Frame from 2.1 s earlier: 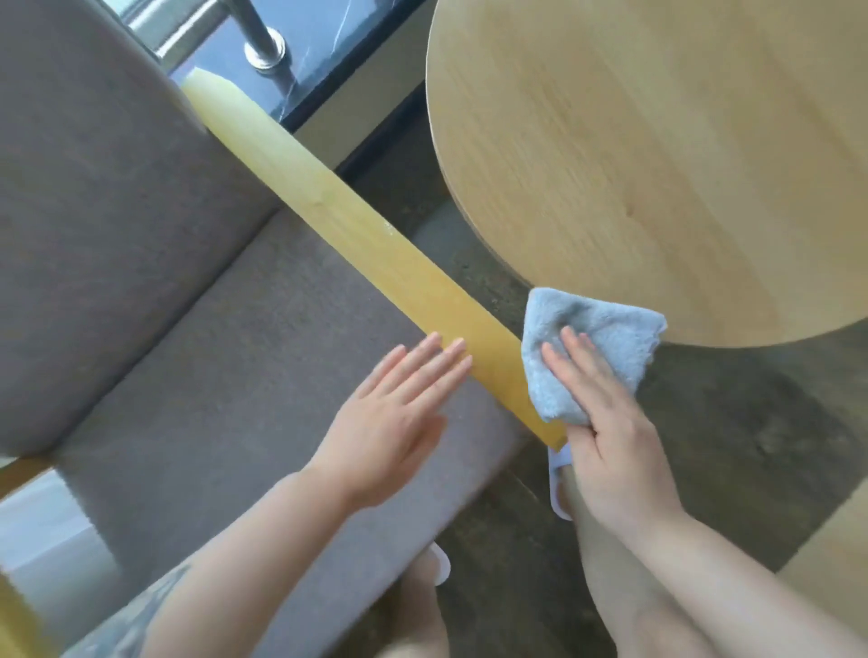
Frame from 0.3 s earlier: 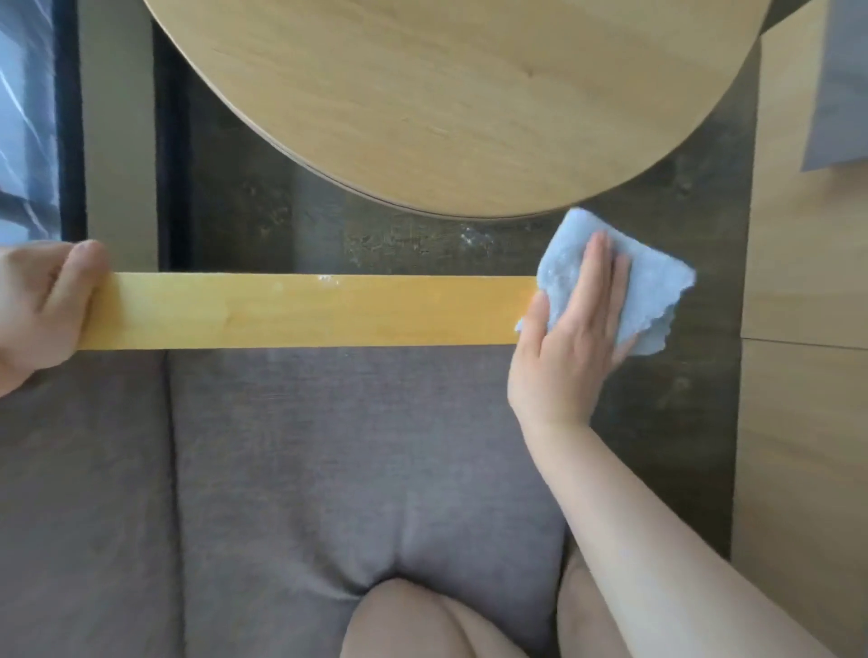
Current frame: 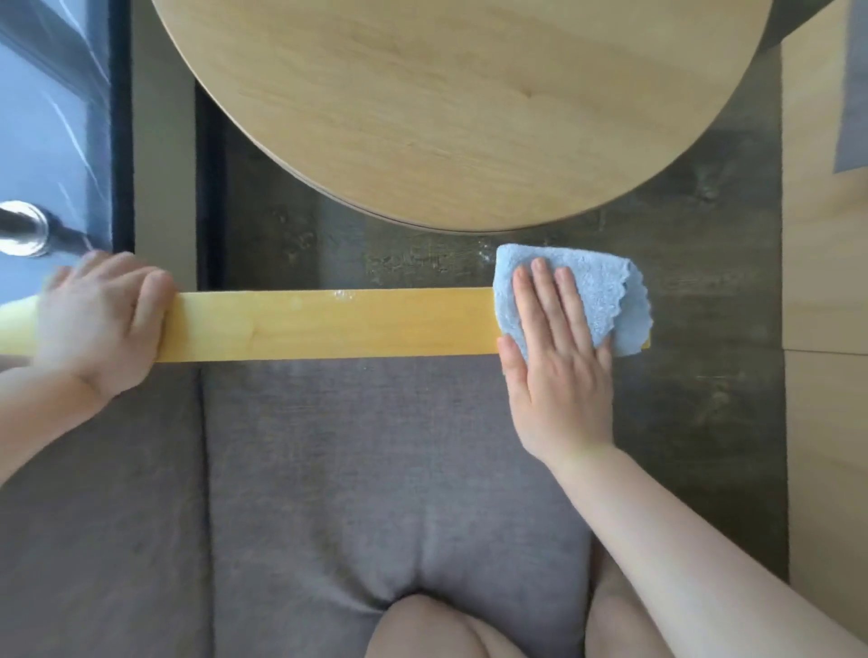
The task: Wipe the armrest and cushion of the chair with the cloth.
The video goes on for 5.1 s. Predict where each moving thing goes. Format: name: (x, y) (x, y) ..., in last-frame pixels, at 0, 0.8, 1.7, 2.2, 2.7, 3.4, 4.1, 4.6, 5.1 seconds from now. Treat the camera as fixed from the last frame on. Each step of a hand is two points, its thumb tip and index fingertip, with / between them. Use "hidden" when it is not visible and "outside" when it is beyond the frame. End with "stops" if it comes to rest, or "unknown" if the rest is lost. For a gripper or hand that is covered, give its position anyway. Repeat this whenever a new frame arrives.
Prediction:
light blue cloth: (572, 296) (570, 304) (472, 287) (538, 314) (559, 295) (460, 290) (548, 308) (610, 321) (307, 299)
left hand: (157, 277)/(164, 297) (216, 312)/(227, 277) (221, 350)/(251, 282) unknown
right hand: (505, 334)/(522, 271) (504, 328)/(537, 268) (420, 315)/(438, 251) (465, 338)/(498, 278) (505, 318)/(525, 259) (402, 309)/(424, 253) unknown

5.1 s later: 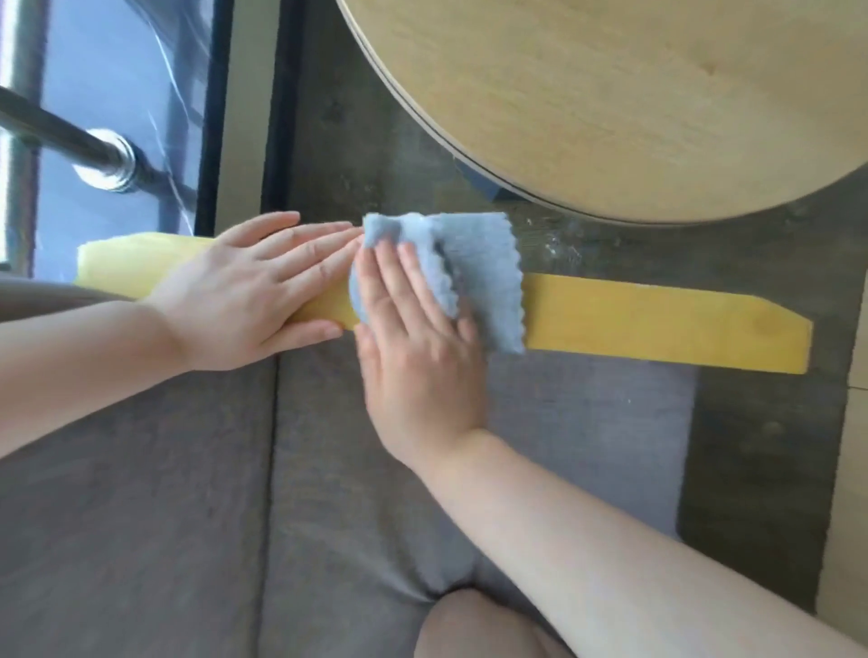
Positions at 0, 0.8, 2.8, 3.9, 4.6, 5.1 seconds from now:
light blue cloth: (442, 274) (733, 309) hidden (640, 294) (606, 270) (576, 195)
left hand: (345, 316)/(361, 227) (361, 291)/(363, 206) outside (435, 293)/(356, 271) (448, 295)/(370, 283) (621, 316)/(552, 356)
right hand: (379, 316)/(388, 249) (643, 317)/(675, 259) unknown

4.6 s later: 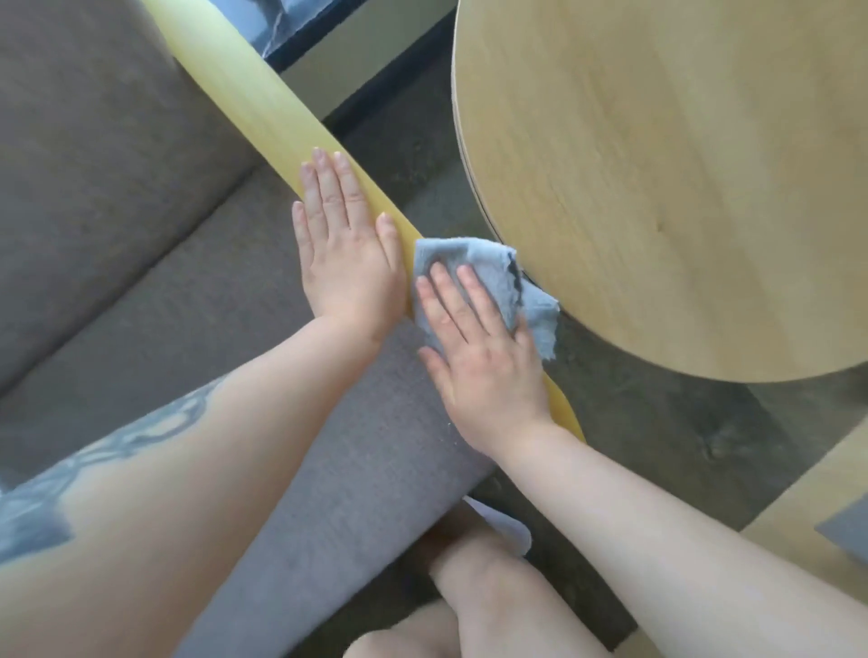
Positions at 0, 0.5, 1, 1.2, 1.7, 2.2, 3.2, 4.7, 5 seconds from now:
light blue cloth: (481, 289) (457, 173) (360, 217) (366, 230) (281, 114) (305, 158) (204, 17) (429, 244) (410, 217)
left hand: (367, 215)/(321, 158) (467, 331)/(403, 321) (427, 346)/(392, 368) (430, 347)/(388, 375) (454, 313)/(399, 310) (452, 311)/(396, 298) (378, 240)/(326, 224) (501, 385)/(440, 385) (505, 376)/(440, 375)
right hand: (431, 349)/(432, 281) (448, 240)/(422, 172) (413, 267)/(356, 250) (420, 294)/(362, 276) (333, 170)/(278, 154) (334, 228)/(282, 203) (215, 80)/(178, 22) (429, 313)/(392, 261) (417, 292)/(377, 237)

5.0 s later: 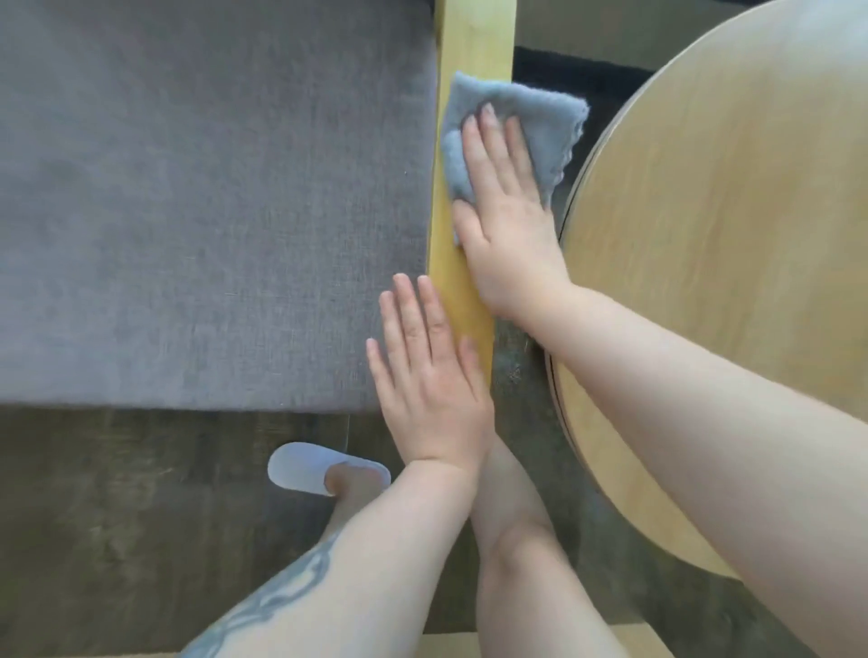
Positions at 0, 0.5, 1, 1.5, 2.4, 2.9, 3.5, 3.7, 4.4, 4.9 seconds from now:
light blue cloth: (513, 138) (473, 205) (472, 87) (476, 96) outside (515, 49) (499, 370) (507, 310) (344, 369) (357, 307)
left hand: (457, 339)/(409, 289) (458, 349)/(404, 302) (456, 341)/(402, 293) (460, 253)/(414, 208) (475, 247)/(429, 207) (472, 246)/(433, 193) (431, 325)/(437, 251) (419, 329)/(434, 261) (245, 316)/(272, 266) (245, 313)/(266, 262)
right hand: (458, 206)/(472, 129) (436, 295)/(426, 217) (465, 174)/(435, 103) (456, 186)/(443, 113) outside (484, 71)/(535, 13) (447, 409)/(474, 352) (442, 332)/(479, 283) (283, 370)/(311, 330) (301, 304)/(327, 265)

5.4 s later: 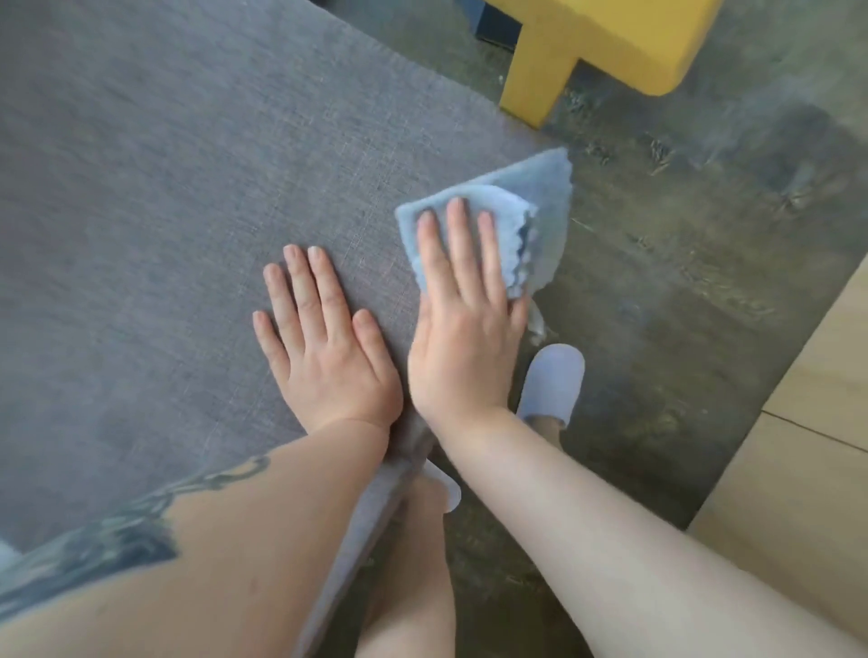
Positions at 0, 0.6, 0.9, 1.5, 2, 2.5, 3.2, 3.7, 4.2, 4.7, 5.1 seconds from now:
light blue cloth: (491, 228) (517, 170) (484, 113) (336, 269) (446, 343) (312, 377) (318, 499) (371, 358) (231, 301) (325, 45) (188, 210)
left hand: (352, 311)/(299, 254) (355, 313)/(302, 255) (350, 314)/(292, 259) (279, 368)/(231, 314) (277, 372)/(228, 317) (257, 475)/(205, 428) (225, 517)/(186, 466) (163, 508)/(99, 480) (176, 398)/(130, 346) (207, 325)/(149, 292) (186, 494)/(125, 505)
right hand: (418, 289)/(425, 218) (463, 233)/(458, 168) (456, 177)/(423, 122) (349, 329)/(302, 304) (404, 383)/(392, 333) (357, 421)/(296, 431) (346, 542)/(290, 548) (358, 414)/(315, 374) (252, 387)/(191, 368) (327, 120)/(258, 58) (243, 301)/(172, 284)

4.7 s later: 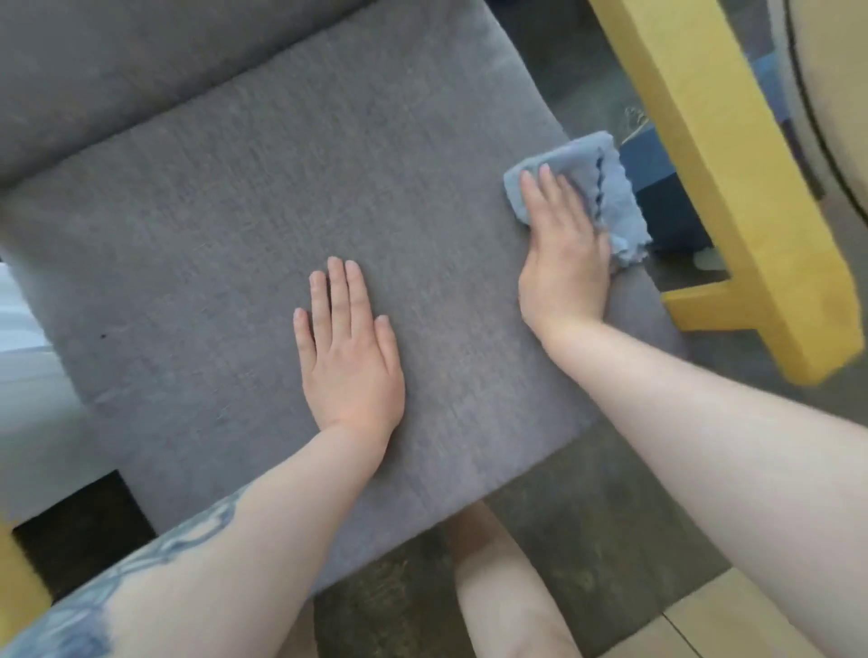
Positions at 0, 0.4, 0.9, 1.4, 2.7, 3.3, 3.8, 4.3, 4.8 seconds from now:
light blue cloth: (583, 198) (427, 238) (116, 372) (185, 224) (362, 470) (475, 404) (467, 408) outside outside
left hand: (375, 317)/(343, 265) (261, 433)/(201, 411) (236, 485)/(173, 486) (223, 482)/(159, 471) (257, 531)/(205, 496) (310, 542)/(284, 476) (303, 546)/(275, 478) outside outside
right hand: (546, 236)/(532, 173) (409, 316)/(365, 270) (165, 432)/(102, 437) (191, 281)/(136, 232) (385, 521)/(325, 502) (453, 463)/(418, 405) (443, 456)/(411, 408) outside outside

